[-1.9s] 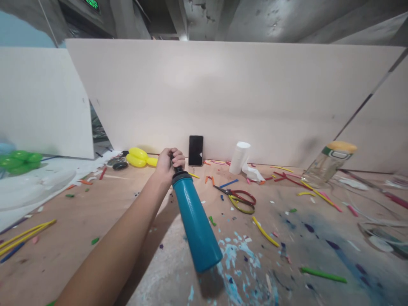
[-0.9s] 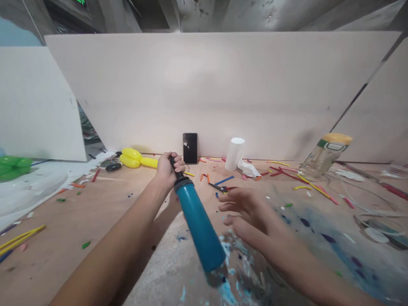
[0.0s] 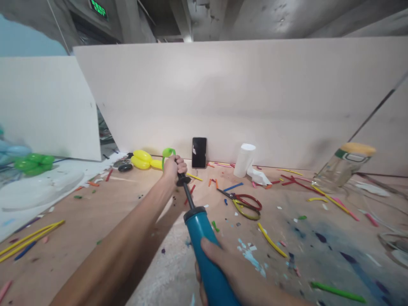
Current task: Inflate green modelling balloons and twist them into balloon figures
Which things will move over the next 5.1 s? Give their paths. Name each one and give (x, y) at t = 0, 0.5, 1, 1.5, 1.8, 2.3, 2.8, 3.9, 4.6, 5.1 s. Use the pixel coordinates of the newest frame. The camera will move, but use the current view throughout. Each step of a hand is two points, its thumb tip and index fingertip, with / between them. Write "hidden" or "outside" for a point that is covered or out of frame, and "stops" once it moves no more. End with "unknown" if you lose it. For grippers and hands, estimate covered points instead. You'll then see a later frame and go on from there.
teal balloon hand pump: (207, 247) outside hidden outside (229, 299) (293, 276) (338, 242) stops
lime green modelling balloon: (168, 153) (152, 128) outside (140, 117) (155, 137) (148, 118) (306, 143) (290, 136) (297, 132) (296, 133)
left hand: (181, 155)/(177, 158) (167, 131)/(161, 136) (169, 99)/(161, 104) (177, 153)/(170, 155) (198, 175)/(194, 179) (185, 157)/(184, 165) (208, 203)/(203, 210) stops
right hand: (203, 230)/(199, 242) (199, 286)/(192, 283) unknown

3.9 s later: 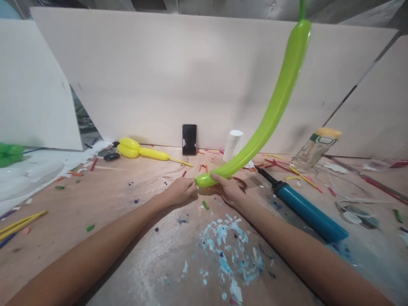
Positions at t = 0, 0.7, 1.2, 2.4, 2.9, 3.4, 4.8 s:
lime green modelling balloon: (272, 119) (279, 115) (278, 116) (245, 153) (248, 153) (250, 153) (248, 146)
left hand: (196, 184)/(193, 193) (196, 184)/(194, 193) (196, 185)/(193, 193) (186, 180)/(182, 187) (186, 180)/(183, 187) (188, 180)/(184, 187) (194, 186)/(192, 194)
right hand: (211, 175)/(211, 174) (211, 176)/(210, 175) (210, 176)/(210, 175) (224, 169)/(222, 168) (223, 170)/(222, 170) (222, 171)/(221, 170) (210, 181)/(208, 181)

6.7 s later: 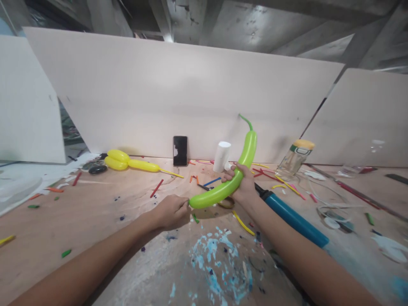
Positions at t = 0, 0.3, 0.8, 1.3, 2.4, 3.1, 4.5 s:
lime green modelling balloon: (234, 183) (234, 185) (229, 181) (233, 186) (234, 167) (226, 163) (176, 180)
left hand: (189, 204)/(184, 213) (188, 206)/(184, 215) (183, 199)/(180, 208) (179, 194)/(176, 203) (203, 215)/(198, 228) (196, 198)/(192, 214) (198, 213)/(200, 203)
right hand: (236, 164)/(237, 169) (236, 166)/(237, 172) (243, 161)/(240, 164) (250, 162)/(252, 166) (220, 176)/(221, 184) (207, 185)/(195, 181) (198, 205)/(202, 211)

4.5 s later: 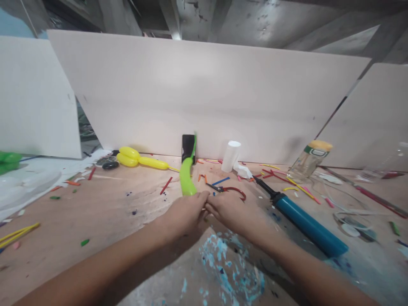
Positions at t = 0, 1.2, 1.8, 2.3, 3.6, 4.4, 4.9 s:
lime green modelling balloon: (186, 178) (202, 166) (205, 166) (215, 172) (232, 178) (232, 180) (241, 163)
left hand: (208, 212)/(209, 202) (204, 159)/(203, 154) (204, 160)/(214, 150) (210, 157)/(217, 140) (217, 193)/(230, 142) (223, 202)/(231, 145) (230, 194)/(227, 137)
right hand: (207, 204)/(211, 210) (209, 168)/(208, 176) (207, 160)/(209, 163) (212, 155)/(214, 155) (226, 158)/(222, 163) (227, 160)/(219, 160) (230, 158)/(229, 162)

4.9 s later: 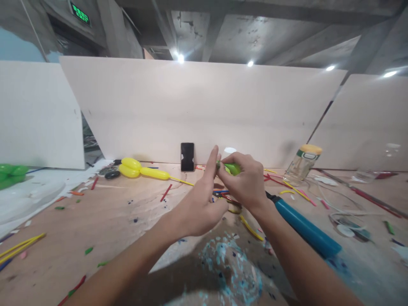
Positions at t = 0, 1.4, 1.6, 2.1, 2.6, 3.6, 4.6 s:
lime green modelling balloon: (232, 169) (232, 169) (230, 171) (233, 168) (228, 184) (240, 171) (232, 173)
left hand: (223, 198)/(217, 146) (219, 189)/(215, 148) (224, 197)/(219, 149) (215, 186)/(218, 154) (199, 155)/(203, 161) (218, 167)/(219, 167) (211, 170)/(213, 158)
right hand: (222, 164)/(222, 168) (217, 163)/(212, 159) (218, 164)/(213, 165) (223, 162)/(226, 168) (231, 159)/(235, 164) (225, 169)/(224, 168) (218, 170)/(216, 173)

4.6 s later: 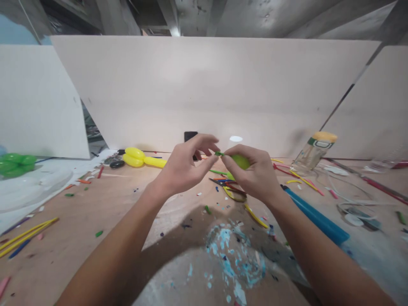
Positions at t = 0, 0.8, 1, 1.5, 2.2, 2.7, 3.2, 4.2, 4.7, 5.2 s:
lime green modelling balloon: (239, 162) (234, 169) (227, 162) (216, 167) (208, 156) (201, 154) (198, 150) (196, 197) (177, 158) (205, 176)
left hand: (216, 158)/(219, 145) (229, 165)/(225, 138) (237, 176)/(231, 167) (228, 171)/(219, 177) (215, 165)/(210, 149) (203, 158)/(205, 152) (189, 145)/(170, 121) (204, 156)/(210, 143) (144, 119)/(124, 100) (208, 185)/(212, 173)
right hand: (224, 158)/(221, 161) (240, 135)/(235, 139) (268, 110)/(256, 121) (243, 134)/(244, 142) (249, 129)/(246, 137) (233, 141)/(232, 147) (230, 155)/(232, 150) (208, 157)/(206, 143) (206, 187)/(207, 183) unknown

